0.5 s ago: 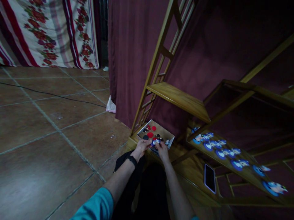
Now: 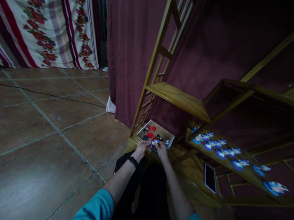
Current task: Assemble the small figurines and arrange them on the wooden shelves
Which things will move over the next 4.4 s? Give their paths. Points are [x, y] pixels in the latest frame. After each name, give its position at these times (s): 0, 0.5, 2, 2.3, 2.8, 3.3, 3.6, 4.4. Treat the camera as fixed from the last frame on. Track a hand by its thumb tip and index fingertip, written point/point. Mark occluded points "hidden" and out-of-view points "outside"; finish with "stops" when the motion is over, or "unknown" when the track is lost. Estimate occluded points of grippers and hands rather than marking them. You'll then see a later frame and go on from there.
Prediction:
small purple and white figurine: [154, 142] [154, 142] [157, 144] [156, 150] [156, 158] stops
left hand: [153, 141]/[151, 143] [153, 143]/[151, 143] [155, 148]/[155, 146] [155, 152]/[154, 147] [156, 160]/[154, 155] stops
right hand: [155, 143]/[155, 143] [155, 143]/[154, 143] [157, 148]/[156, 144] [160, 152]/[158, 146] [160, 157]/[157, 154] [159, 160]/[158, 156] [158, 161]/[157, 155] [156, 161]/[157, 157]

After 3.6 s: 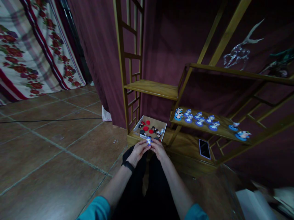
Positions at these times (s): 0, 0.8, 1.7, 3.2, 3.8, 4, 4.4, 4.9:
left hand: [149, 144]/[148, 141] [150, 144]/[148, 142] [147, 145]/[147, 143] [147, 138]/[145, 134] [146, 139]/[145, 137] [147, 140]/[146, 137] [149, 141]/[147, 139] [148, 143]/[148, 141]

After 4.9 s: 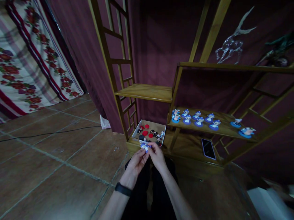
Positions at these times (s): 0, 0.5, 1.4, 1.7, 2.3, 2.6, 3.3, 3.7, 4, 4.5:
small purple and white figurine: [146, 147] [147, 149] [153, 149] [152, 146] [150, 147] [149, 148] [151, 148] [150, 147] [150, 143] [149, 145]
right hand: [149, 148]/[148, 145] [152, 149]/[150, 146] [155, 149]/[154, 148] [154, 147]/[153, 146] [152, 151]/[153, 150] [152, 151]/[153, 145] [151, 151]/[149, 147] [150, 150]/[149, 145] [149, 146]/[150, 141] [147, 147]/[148, 143]

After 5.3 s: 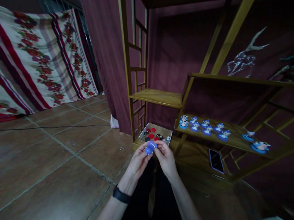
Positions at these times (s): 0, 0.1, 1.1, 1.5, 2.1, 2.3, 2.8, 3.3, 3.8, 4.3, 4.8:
small purple and white figurine: [151, 148] [150, 149] [152, 149] [155, 149] [156, 146] [157, 149] [154, 151] [156, 150] [159, 151] [158, 150] [156, 151]
left hand: [151, 150]/[150, 143] [151, 150]/[150, 143] [151, 153]/[150, 149] [153, 153]/[151, 150] [155, 150]/[151, 145] [153, 148]/[153, 146] [152, 149]/[154, 148] [154, 155]/[154, 151] [159, 156]/[159, 152] [158, 155]/[158, 150] [157, 157]/[157, 152]
right hand: [155, 149]/[154, 144] [156, 150]/[154, 145] [157, 150]/[156, 147] [156, 153]/[155, 147] [157, 149]/[158, 145] [159, 150]/[159, 146] [158, 153]/[156, 149] [160, 151]/[158, 148] [163, 150]/[162, 148] [161, 153]/[161, 149] [157, 155]/[158, 150]

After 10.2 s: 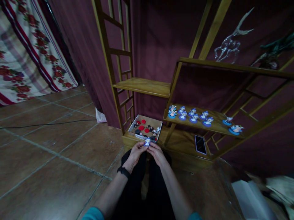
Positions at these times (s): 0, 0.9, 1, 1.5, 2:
left hand: [147, 148]/[146, 144] [141, 144]/[143, 143] [140, 144]/[143, 143] [139, 143]/[143, 142] [142, 145]/[143, 139]

